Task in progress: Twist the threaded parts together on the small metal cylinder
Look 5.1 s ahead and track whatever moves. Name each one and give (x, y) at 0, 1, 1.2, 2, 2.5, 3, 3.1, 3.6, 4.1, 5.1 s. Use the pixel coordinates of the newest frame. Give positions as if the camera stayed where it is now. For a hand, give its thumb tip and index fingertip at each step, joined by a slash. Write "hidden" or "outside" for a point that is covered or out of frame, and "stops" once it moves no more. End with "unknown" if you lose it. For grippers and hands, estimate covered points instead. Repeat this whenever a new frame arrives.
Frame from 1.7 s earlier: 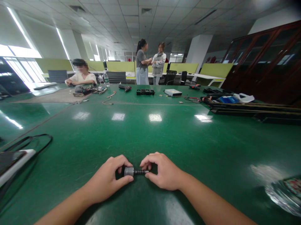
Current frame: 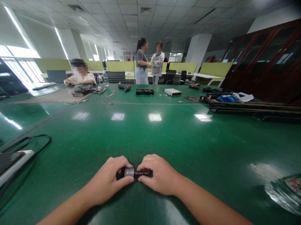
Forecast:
small black coil spring: (141, 173) (154, 172) (154, 171) (140, 173) (139, 173) (139, 175) (139, 175) (140, 174) (141, 174) (143, 174)
right hand: (139, 180)/(138, 175) (150, 176)/(152, 174) (150, 177)/(151, 175) (146, 179)/(141, 172) (147, 179)/(136, 166) (143, 184)/(138, 173) (141, 185)/(137, 174) (139, 181)/(136, 174) (139, 181)/(137, 176) (143, 180)/(143, 175)

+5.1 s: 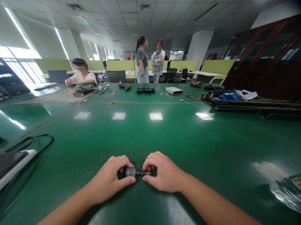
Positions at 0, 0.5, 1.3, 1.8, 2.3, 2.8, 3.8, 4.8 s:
small black coil spring: (145, 173) (155, 171) (151, 172) (141, 172) stops
right hand: (145, 179)/(145, 174) (154, 175)/(154, 172) (151, 177)/(149, 173) (150, 176)/(146, 173) (144, 177)/(142, 172) (141, 177)/(139, 175) (140, 180)/(137, 175) (143, 180)/(142, 177)

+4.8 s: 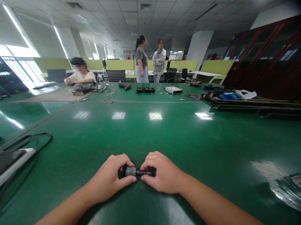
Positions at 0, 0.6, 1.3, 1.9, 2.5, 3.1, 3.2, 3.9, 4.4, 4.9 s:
small black coil spring: (142, 173) (146, 173) (153, 169) (154, 166) (151, 168) (141, 169) (140, 170) (141, 172) stops
right hand: (143, 179)/(142, 175) (147, 177)/(147, 175) (152, 172)/(152, 171) (153, 170)/(153, 168) (150, 172)/(148, 169) (149, 177)/(139, 163) (147, 177)/(139, 166) (139, 179)/(136, 173) (140, 178)/(137, 174) (142, 177)/(139, 174)

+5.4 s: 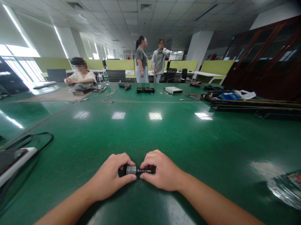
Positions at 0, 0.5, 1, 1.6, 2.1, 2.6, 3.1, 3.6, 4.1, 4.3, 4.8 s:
small black coil spring: (143, 171) (145, 170) (156, 163) (155, 165) (142, 169) (141, 170) (141, 171) (141, 171) (141, 170) (139, 169) (141, 170)
right hand: (142, 178)/(141, 173) (145, 175)/(145, 172) (154, 166)/(155, 165) (154, 168)/(154, 166) (147, 172)/(144, 168) (148, 175)/(141, 167) (143, 176)/(142, 172) (143, 176)/(141, 172) (142, 176)/(140, 170) (140, 171)/(139, 172) (138, 175)/(137, 172)

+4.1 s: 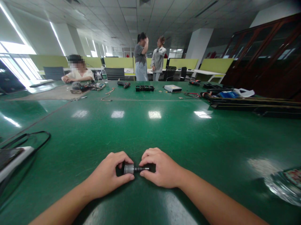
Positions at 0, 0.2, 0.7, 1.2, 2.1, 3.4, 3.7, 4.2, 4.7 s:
small black coil spring: (140, 169) (137, 168) (140, 169) (141, 169) (142, 169) (151, 166) (140, 170) stops
left hand: (133, 177)/(132, 168) (133, 177)/(132, 168) (134, 176)/(133, 169) (135, 175)/(133, 169) (134, 176)/(132, 168) (133, 174)/(131, 169) (134, 175)/(133, 168) (133, 171)/(134, 168) (133, 173)/(133, 168)
right hand: (141, 174)/(139, 168) (138, 170)/(137, 170) (136, 173)/(136, 170) (138, 174)/(137, 171) (143, 173)/(142, 170) (149, 170)/(149, 169) (145, 174)/(137, 166) stops

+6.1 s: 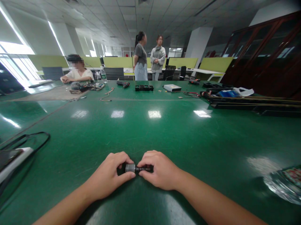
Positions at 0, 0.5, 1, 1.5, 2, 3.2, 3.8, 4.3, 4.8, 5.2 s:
small black coil spring: (142, 169) (143, 169) (143, 168) (147, 168) (156, 159) (139, 169) (140, 170) (140, 168) (141, 168) (140, 171)
right hand: (141, 174)/(137, 171) (142, 174)/(139, 172) (142, 175)/(142, 171) (145, 174)/(146, 171) (153, 165)/(154, 163) (146, 173)/(137, 163) (142, 178)/(137, 167) (141, 179)/(138, 168) (147, 177)/(139, 165) (144, 182)/(138, 172)

